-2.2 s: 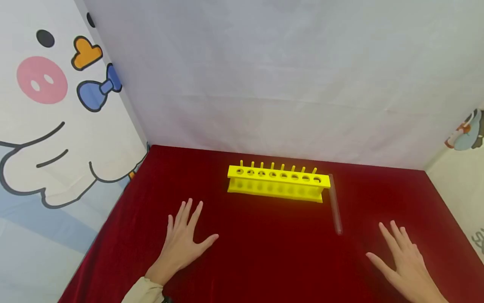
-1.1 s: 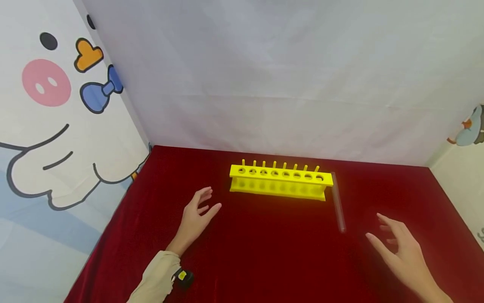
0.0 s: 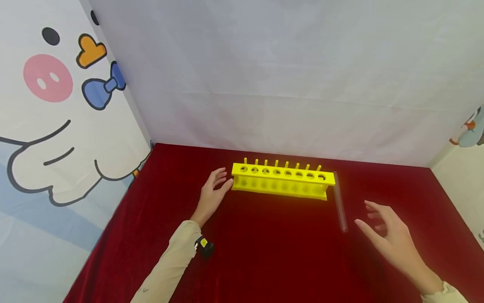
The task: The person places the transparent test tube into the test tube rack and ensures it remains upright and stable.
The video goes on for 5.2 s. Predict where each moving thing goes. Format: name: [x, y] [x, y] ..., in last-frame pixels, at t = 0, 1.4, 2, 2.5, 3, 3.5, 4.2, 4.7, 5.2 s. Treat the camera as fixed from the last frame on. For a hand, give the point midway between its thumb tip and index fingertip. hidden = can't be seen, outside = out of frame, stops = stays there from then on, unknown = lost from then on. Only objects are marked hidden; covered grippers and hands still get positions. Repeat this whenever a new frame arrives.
right hand: [350, 209] [342, 194] [339, 190] [335, 194] [329, 194] [328, 190] [330, 191] [332, 191] [334, 189]

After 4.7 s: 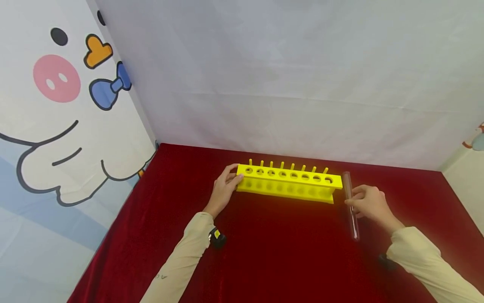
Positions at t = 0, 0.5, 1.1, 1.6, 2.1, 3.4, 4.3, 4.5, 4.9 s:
transparent test tube: [352, 205] [353, 204] [353, 199] [354, 195] [353, 194] [356, 187] stops
right hand: [339, 194] [341, 192] [342, 187] [343, 183] [343, 183] [346, 177] stops

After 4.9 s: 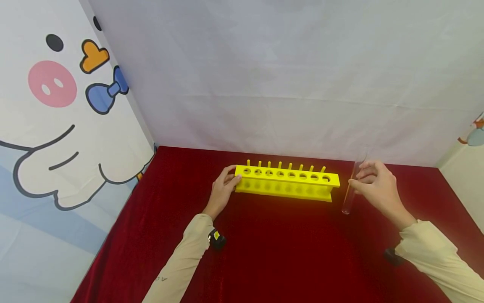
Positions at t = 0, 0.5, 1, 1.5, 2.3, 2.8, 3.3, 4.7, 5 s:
transparent test tube: [354, 181] [354, 180] [355, 178] [353, 174] [352, 170] [351, 167] [351, 163] [343, 154] [341, 154]
right hand: [344, 173] [346, 173] [346, 172] [345, 169] [344, 164] [343, 161] [343, 157] [336, 149] [335, 150]

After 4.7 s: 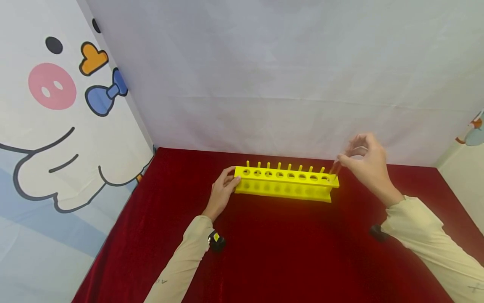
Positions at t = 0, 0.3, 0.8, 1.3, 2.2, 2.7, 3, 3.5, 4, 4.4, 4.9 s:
transparent test tube: [343, 155] [341, 155] [339, 154] [337, 156] [335, 158] [333, 161] [333, 162] [331, 164] [331, 164] [330, 165] [329, 168]
right hand: [336, 150] [334, 151] [333, 150] [329, 152] [328, 155] [326, 158] [326, 159] [325, 162] [324, 163] stops

